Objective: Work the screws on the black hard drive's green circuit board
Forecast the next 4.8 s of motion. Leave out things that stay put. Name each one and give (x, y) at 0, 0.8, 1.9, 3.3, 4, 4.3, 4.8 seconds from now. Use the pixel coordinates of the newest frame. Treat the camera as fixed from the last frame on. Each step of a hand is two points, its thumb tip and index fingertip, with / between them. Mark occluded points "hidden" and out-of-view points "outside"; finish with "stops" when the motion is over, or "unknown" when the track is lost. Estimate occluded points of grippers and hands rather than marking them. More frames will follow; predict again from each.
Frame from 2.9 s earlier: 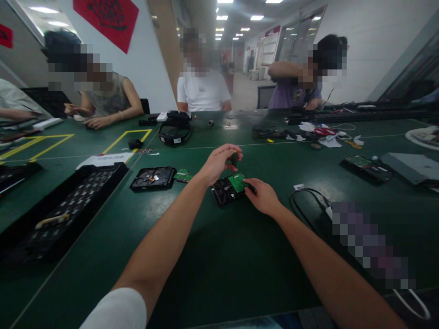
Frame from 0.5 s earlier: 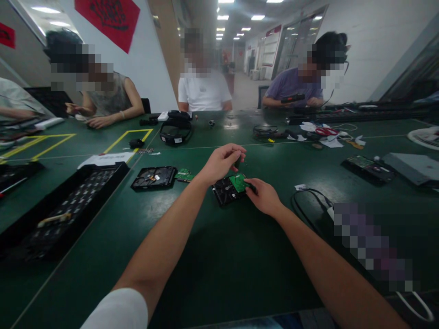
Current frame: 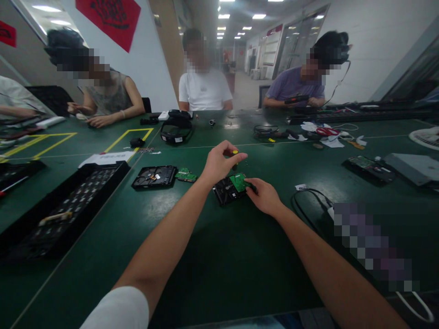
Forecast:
left hand: (246, 155)/(237, 154) (246, 157)/(242, 152) (243, 159)/(250, 153) (242, 156)/(245, 148) (242, 157)/(251, 151) (243, 156)/(249, 153) (243, 157)/(247, 152)

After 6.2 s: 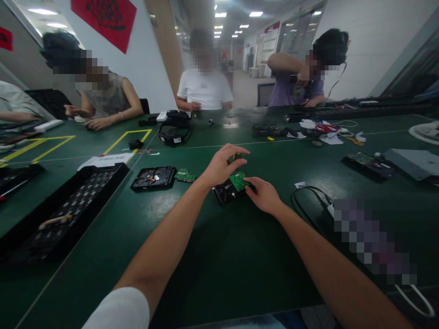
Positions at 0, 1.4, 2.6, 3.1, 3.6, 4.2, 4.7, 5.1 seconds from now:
left hand: (245, 161)/(248, 154) (236, 151)/(240, 150) (237, 150)/(237, 150) (236, 147)/(239, 148) (243, 153)/(235, 153) (243, 154)/(236, 152) (238, 148)/(236, 150) (245, 155)/(251, 156)

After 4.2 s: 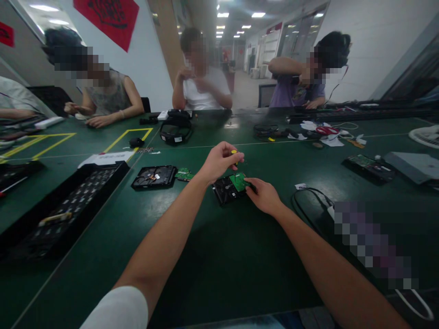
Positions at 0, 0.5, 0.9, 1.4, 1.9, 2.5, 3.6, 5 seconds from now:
left hand: (245, 154)/(237, 151) (240, 147)/(238, 150) (247, 155)/(252, 156) (242, 150)/(242, 150) (244, 150)/(237, 153) (244, 151)/(235, 153) (246, 155)/(240, 154) (243, 149)/(242, 152)

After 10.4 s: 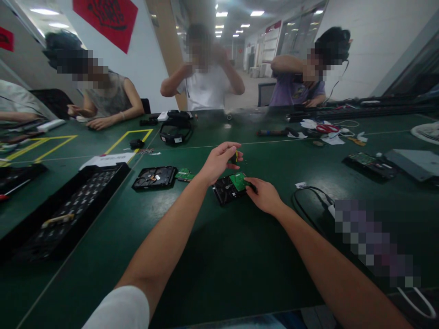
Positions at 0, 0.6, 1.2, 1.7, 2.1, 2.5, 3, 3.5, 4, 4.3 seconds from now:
left hand: (239, 147)/(240, 148) (244, 154)/(233, 153) (240, 149)/(240, 151) (239, 149)/(240, 148) (243, 154)/(238, 153) (243, 155)/(240, 153) (241, 152)/(242, 151) (242, 152)/(237, 150) (237, 148)/(242, 149) (243, 150)/(242, 152)

